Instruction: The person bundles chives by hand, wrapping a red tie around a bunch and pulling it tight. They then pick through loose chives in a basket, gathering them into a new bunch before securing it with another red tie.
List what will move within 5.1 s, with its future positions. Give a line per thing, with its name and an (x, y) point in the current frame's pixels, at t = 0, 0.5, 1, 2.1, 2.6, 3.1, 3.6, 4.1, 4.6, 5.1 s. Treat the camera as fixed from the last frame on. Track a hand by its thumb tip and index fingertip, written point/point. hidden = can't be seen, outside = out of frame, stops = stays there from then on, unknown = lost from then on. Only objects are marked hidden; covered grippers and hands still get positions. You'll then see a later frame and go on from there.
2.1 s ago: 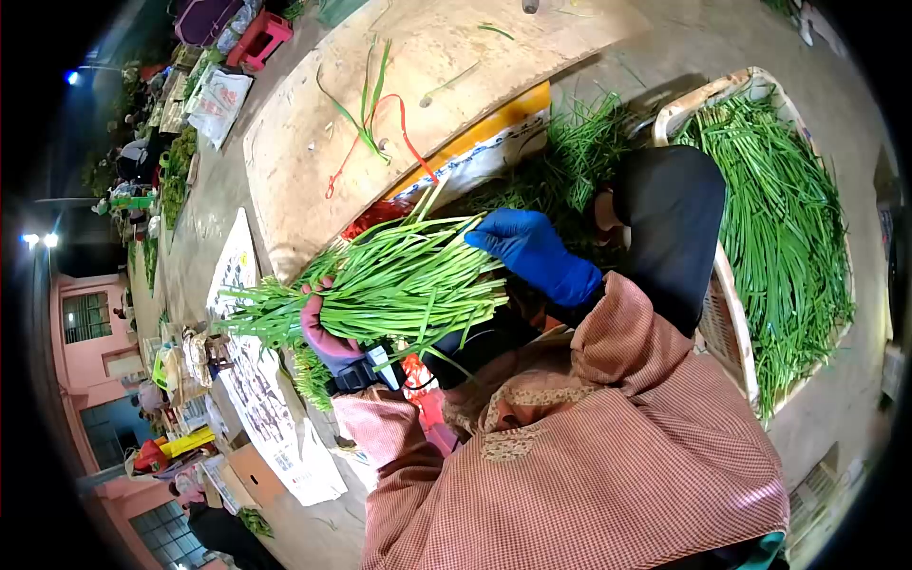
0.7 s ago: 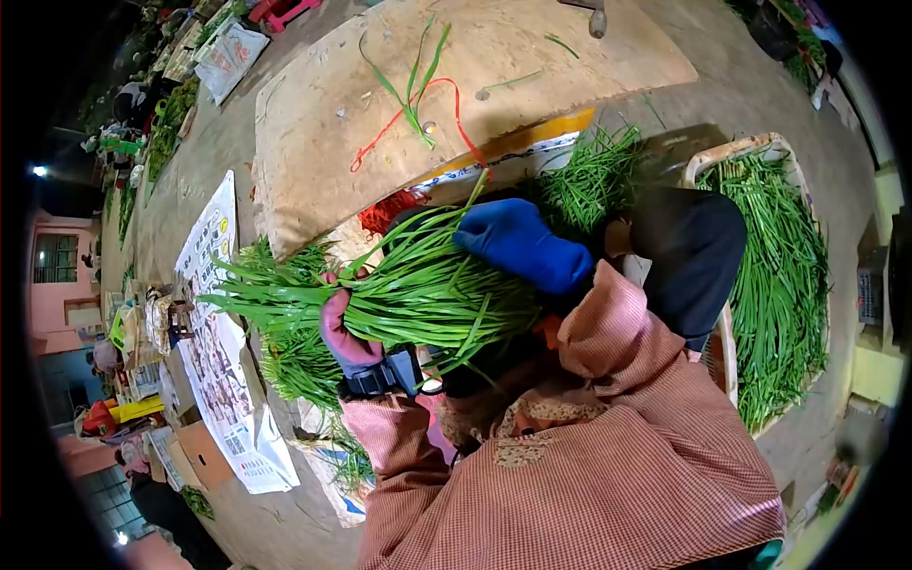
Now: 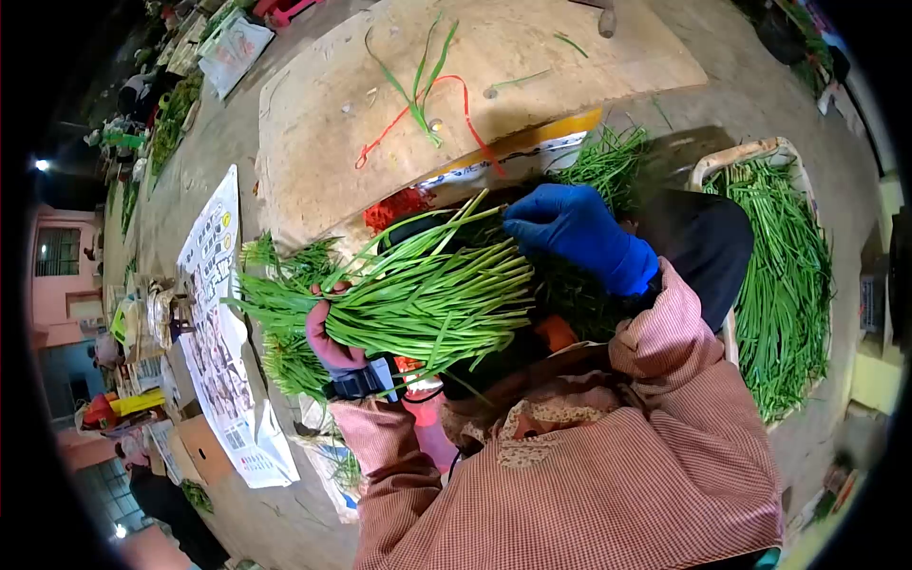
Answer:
bunch of green chives: (402, 299) (406, 302) (412, 304) (413, 305) (413, 306) (414, 305) (413, 311) (411, 317) (417, 320) (426, 326)
left hand: (321, 305)/(316, 284) (324, 299)/(321, 273) (328, 297)/(330, 281) (327, 301)/(329, 284) (335, 298)/(322, 280) (334, 303)/(332, 284) (333, 307)/(331, 287) (335, 308)/(332, 289) (343, 315)/(335, 294) (343, 322)/(337, 308)
right hand: (518, 223)/(512, 202) (459, 227)/(460, 225) (592, 227)/(591, 198) (489, 258)/(492, 259) (494, 274)/(488, 264) (546, 210)/(540, 208) (524, 282)/(528, 268) (505, 298)/(517, 286) (492, 294)/(505, 288) (542, 270)/(550, 267)

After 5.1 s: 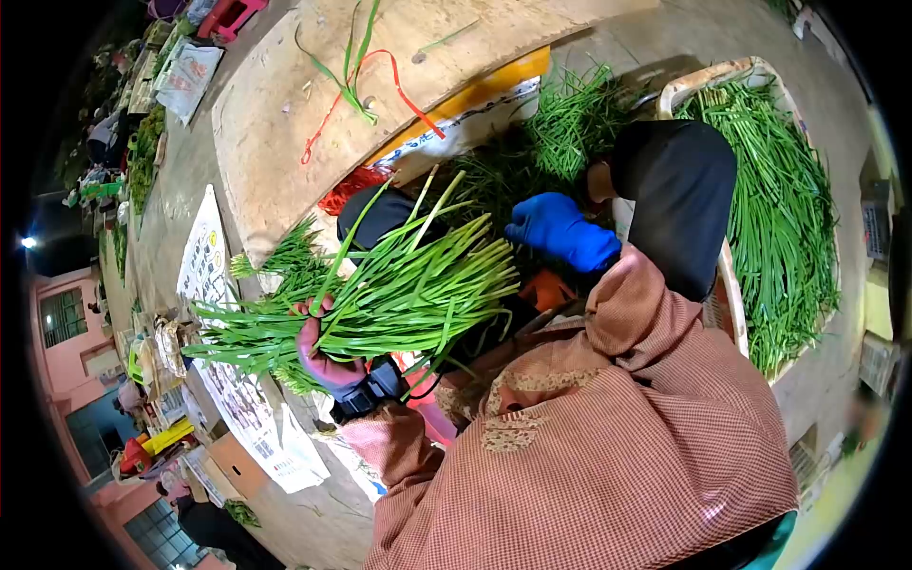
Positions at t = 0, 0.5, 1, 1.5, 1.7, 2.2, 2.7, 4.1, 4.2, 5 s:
bunch of green chives: (390, 306) (403, 325) (375, 278) (376, 275) (370, 278) (373, 280) (372, 272) (377, 264) stops
left hand: (308, 317)/(301, 305) (344, 344)/(344, 325) (308, 305)/(302, 289) (314, 311)/(308, 293) (314, 315)/(305, 300) (317, 323)/(308, 307) (356, 329)/(325, 304) (340, 308)/(337, 291) (339, 306)/(337, 289) (345, 303)/(337, 292)
right hand: (505, 228)/(515, 223) (450, 230)/(442, 211) (524, 146)/(521, 148) (478, 184)/(476, 174) (515, 153)/(512, 154) (473, 234)/(481, 225) (480, 209)/(481, 170) (450, 202)/(448, 197) (457, 189)/(452, 189) (458, 208)/(453, 199)

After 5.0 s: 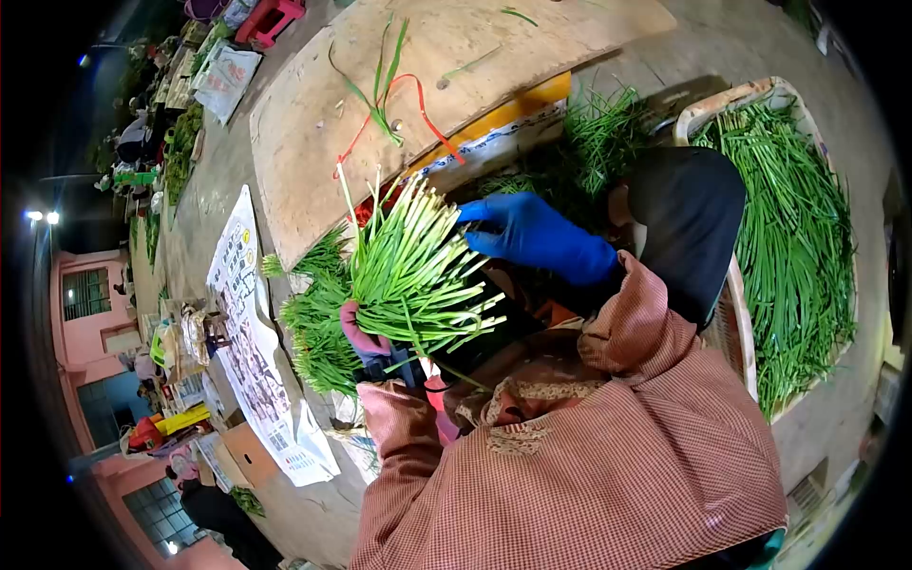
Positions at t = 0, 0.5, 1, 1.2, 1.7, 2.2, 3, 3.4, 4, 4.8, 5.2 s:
left hand: (367, 309)/(360, 298) (360, 305)/(356, 293) (362, 297)/(352, 289) (352, 294)/(345, 286) (337, 288)/(337, 278) (337, 287)/(339, 283) (332, 291)/(339, 290) (342, 291)/(343, 288) (348, 295)/(341, 290) (342, 299)/(340, 287) (341, 297)/(337, 278)
right hand: (469, 231)/(467, 222) (464, 258)/(471, 250) (480, 278)/(466, 268) (486, 279)/(476, 269) (481, 273)/(475, 255) (468, 251)/(466, 244) (471, 253)/(480, 241) (478, 267)/(471, 256) (479, 210)/(476, 215) (479, 222)/(482, 212) (461, 252)/(477, 249)

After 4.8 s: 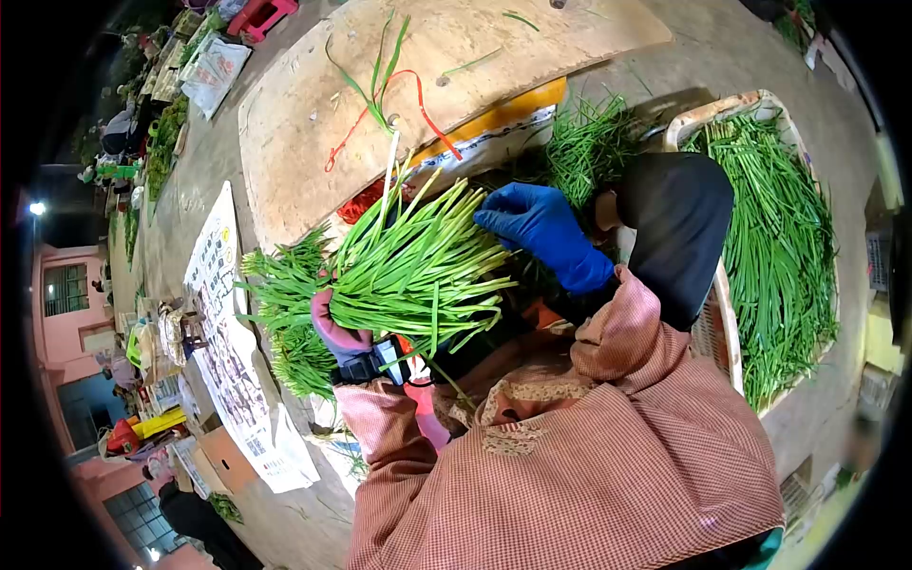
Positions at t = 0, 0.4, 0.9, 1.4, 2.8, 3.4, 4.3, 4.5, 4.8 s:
bunch of green chives: (402, 275) (403, 277) (400, 275) (400, 275) (397, 292) (389, 297) (363, 320) (363, 311) (362, 301)
loose chive stalk with long leaves: hidden hidden hidden hidden hidden hidden (597, 91) outside outside
left hand: (331, 296)/(329, 283) (330, 294)/(326, 274) (334, 294)/(329, 277) (330, 293)/(327, 271) (317, 301)/(316, 287) (320, 307)/(317, 281) (292, 340)/(284, 328) (303, 330)/(291, 317) (295, 322)/(290, 308)
right hand: (480, 217)/(482, 208) (460, 247)/(473, 246) (457, 226)/(462, 229) (544, 175)/(542, 174) (513, 235)/(521, 231) (437, 269)/(442, 242) (626, 106)/(618, 83) outside (524, 67)/(523, 48)

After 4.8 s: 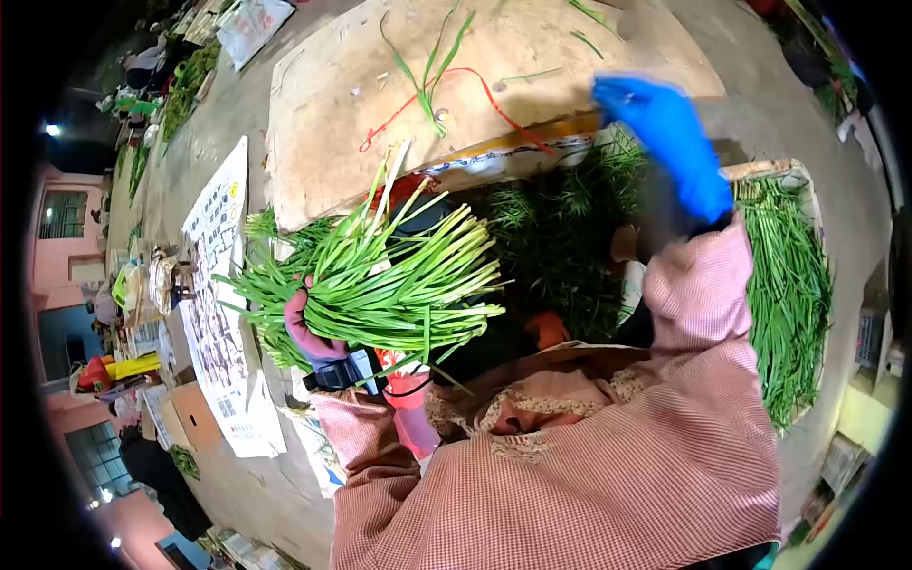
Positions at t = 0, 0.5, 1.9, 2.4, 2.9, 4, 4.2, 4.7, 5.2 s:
bunch of green chives: (378, 292) (380, 279) (386, 288) (399, 290) (395, 284) (398, 289) (395, 286) (391, 279) (388, 278)
left hand: (304, 302)/(302, 287) (306, 274)/(306, 254) (321, 268)/(321, 244) (324, 281)/(324, 273) (336, 281)/(334, 270) (324, 281)/(324, 271) (323, 281)/(323, 269) (331, 291)/(322, 276) (335, 294)/(330, 279)
right hand: (597, 100)/(596, 79) (496, 297)/(491, 294) (467, 316)/(480, 308) (604, 217)/(593, 219) (488, 279)/(490, 253) (473, 283)/(469, 264) (467, 278)/(480, 270) (587, 223)/(582, 215) (550, 232)/(549, 229)

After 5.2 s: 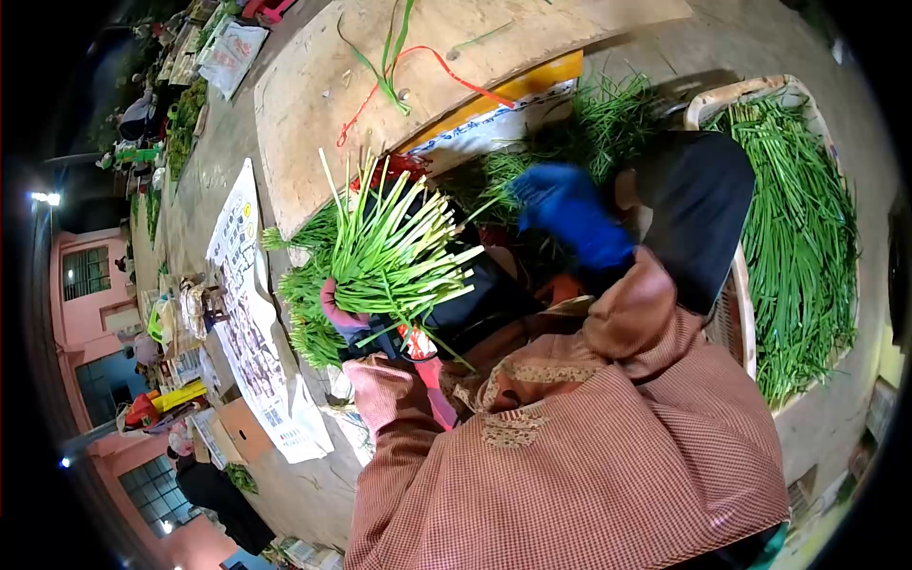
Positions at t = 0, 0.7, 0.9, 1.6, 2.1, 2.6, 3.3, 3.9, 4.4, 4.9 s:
bunch of green chives: (388, 261) (392, 262) (394, 259) (396, 254) (393, 248) (395, 252) (396, 248) (407, 242) stops
left hand: (338, 284)/(333, 271) (340, 282)/(343, 270) (340, 279)/(343, 269) (342, 282)/(339, 274) (340, 286)/(335, 275) (343, 287)/(337, 276) (356, 289)/(342, 274) (372, 286)/(353, 272) (361, 271)/(367, 257) (382, 285)/(360, 265)
right hand: (523, 183)/(523, 181) (502, 197)/(508, 201) (471, 210)/(482, 220) (530, 222)/(543, 216) (477, 291)/(466, 272) (526, 262)/(527, 256) (451, 273)/(451, 267) (564, 244)/(576, 245) (442, 336)/(450, 331) (448, 223)/(456, 227)

